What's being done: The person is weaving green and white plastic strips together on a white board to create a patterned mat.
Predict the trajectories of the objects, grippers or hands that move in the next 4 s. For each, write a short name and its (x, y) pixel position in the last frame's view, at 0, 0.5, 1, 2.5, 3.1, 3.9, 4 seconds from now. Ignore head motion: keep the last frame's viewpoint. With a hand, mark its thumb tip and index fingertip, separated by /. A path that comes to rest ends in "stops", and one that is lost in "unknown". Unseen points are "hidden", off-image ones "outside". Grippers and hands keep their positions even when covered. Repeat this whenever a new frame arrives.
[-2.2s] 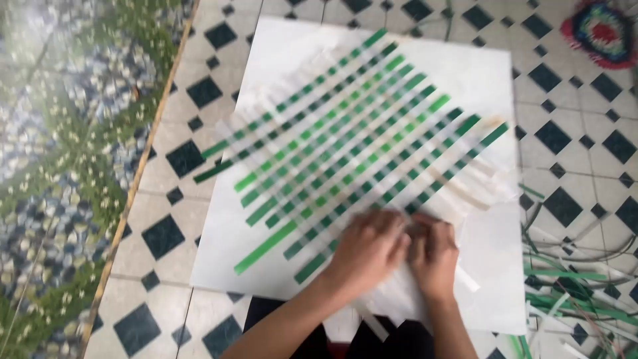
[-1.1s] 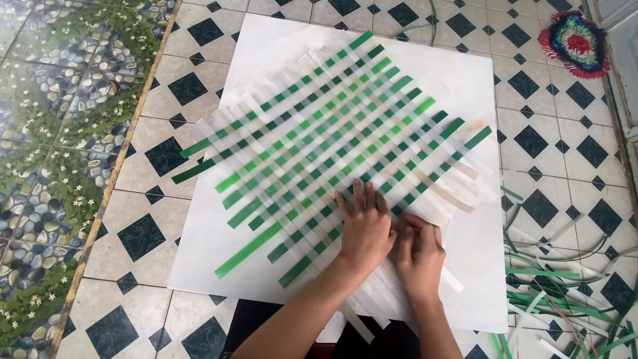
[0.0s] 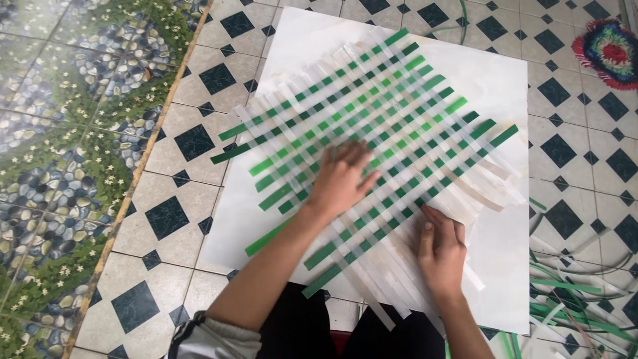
green and white woven mat: (366, 163) (372, 166) (373, 169) (374, 165) (378, 164) stops
left hand: (381, 173)/(376, 151) (357, 168)/(343, 140) (351, 170)/(342, 144) (355, 180)/(350, 153) (356, 182)/(353, 155) (351, 151)/(341, 136) (330, 137)/(311, 107)
right hand: (429, 225)/(427, 209) (253, 294)/(221, 267) unknown

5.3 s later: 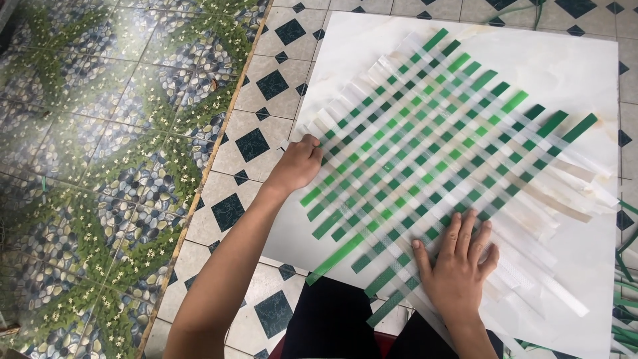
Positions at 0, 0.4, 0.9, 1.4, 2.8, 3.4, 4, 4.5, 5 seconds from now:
left hand: (315, 148)/(319, 152) (323, 142)/(330, 137) (322, 129)/(326, 125) (327, 141)/(331, 132) unknown

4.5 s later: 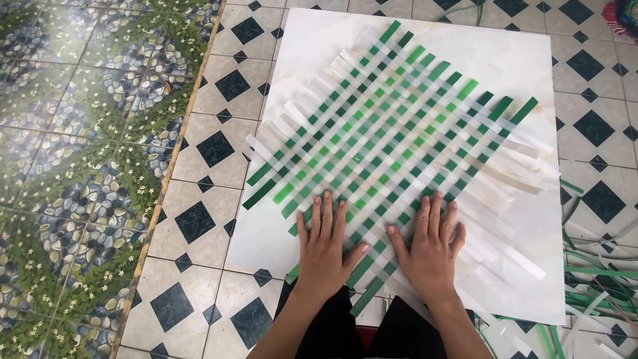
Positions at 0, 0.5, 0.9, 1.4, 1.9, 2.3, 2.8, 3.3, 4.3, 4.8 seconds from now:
long light green strip: (388, 177) (388, 177) (388, 177) (388, 177) (389, 175) (393, 172) (397, 168) (399, 165) (396, 168) (393, 170)
left hand: (369, 245)/(343, 202) (368, 240)/(344, 198) (369, 237)/(345, 195) (290, 239)/(291, 229) (304, 256)/(298, 252) (305, 249)/(304, 254) (310, 244)/(309, 248) (318, 237)/(315, 242) (309, 247)/(303, 255) (308, 243)/(303, 247)

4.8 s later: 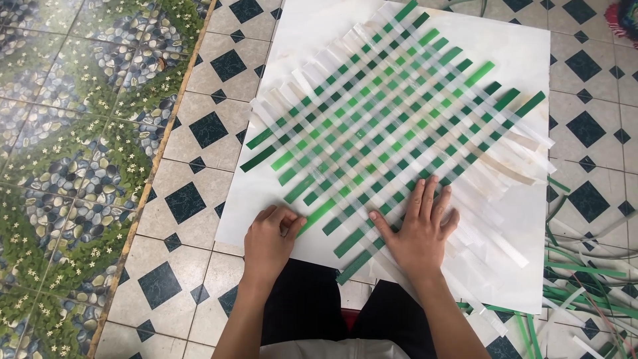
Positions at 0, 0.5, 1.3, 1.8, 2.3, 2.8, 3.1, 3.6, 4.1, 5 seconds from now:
green and white woven mat: (391, 131) (391, 131) (391, 131) (391, 131) (391, 131) (387, 123) (384, 120) (375, 130) (367, 143) (380, 148)
left hand: (302, 220)/(297, 224) (283, 201)/(303, 223) (284, 206)/(310, 221) (327, 231)/(319, 248) (265, 201)/(273, 221) (269, 202)/(277, 222) (269, 202)/(276, 222) (240, 217)/(259, 232) (215, 222)/(246, 230) (324, 235)/(329, 234)
right hand: (370, 214)/(422, 183) (369, 214)/(422, 182) (371, 214)/(422, 183) (371, 216)/(422, 183) (371, 211)/(423, 180) (366, 206)/(416, 174) (374, 203)/(419, 164) (395, 206)/(423, 154) (397, 220)/(415, 160) (473, 232)/(481, 212)

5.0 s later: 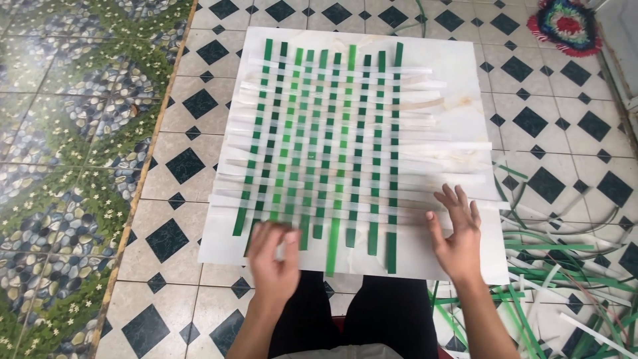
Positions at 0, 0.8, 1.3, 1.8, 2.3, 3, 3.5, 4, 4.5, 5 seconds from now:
green and white woven mat: (331, 150) (344, 132) (345, 124) (334, 138) stops
left hand: (292, 232)/(298, 233) (338, 195)/(334, 149) (331, 183)/(325, 148) (390, 175)/(382, 143) (388, 186)/(397, 158) (391, 197)/(410, 168) (383, 196)/(403, 174) (390, 193)/(402, 175) stops
right hand: (428, 215)/(433, 197) (468, 199)/(461, 185) (400, 235)/(409, 192) (365, 254)/(388, 213) (388, 234)/(404, 199) (399, 221)/(419, 188) (401, 206)/(416, 178) (404, 217)/(422, 187) (410, 228)/(428, 190) (405, 220)/(420, 181)

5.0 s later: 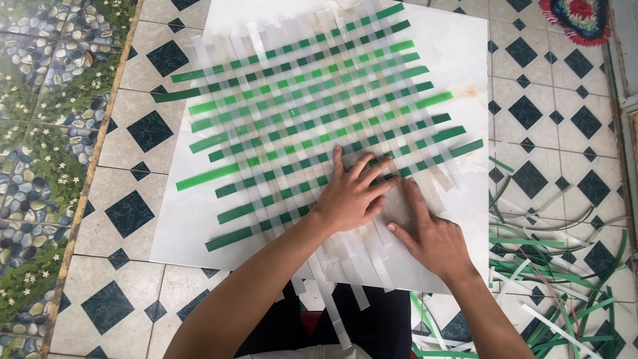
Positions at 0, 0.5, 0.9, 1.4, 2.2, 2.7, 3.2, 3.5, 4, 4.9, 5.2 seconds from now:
translucent white strip: hidden hidden (393, 154) (401, 179) (436, 244) (501, 331) (457, 345) hidden hidden hidden hidden
left hand: (380, 199)/(397, 180) (380, 199)/(396, 179) (380, 199)/(397, 180) (382, 200)/(397, 181) (388, 201)/(402, 184) (393, 201)/(408, 184) (408, 199)/(420, 183) (412, 194)/(418, 178) (400, 187)/(398, 172) (412, 194)/(408, 172) (416, 193)/(415, 173)
right hand: (391, 229)/(412, 186) (396, 237)/(409, 190) (399, 240)/(415, 183) (408, 251)/(424, 202) (473, 293)/(449, 324) outside outside (433, 271)/(428, 269) (447, 245)/(454, 250) (450, 278)/(473, 282) (460, 324)/(454, 325)

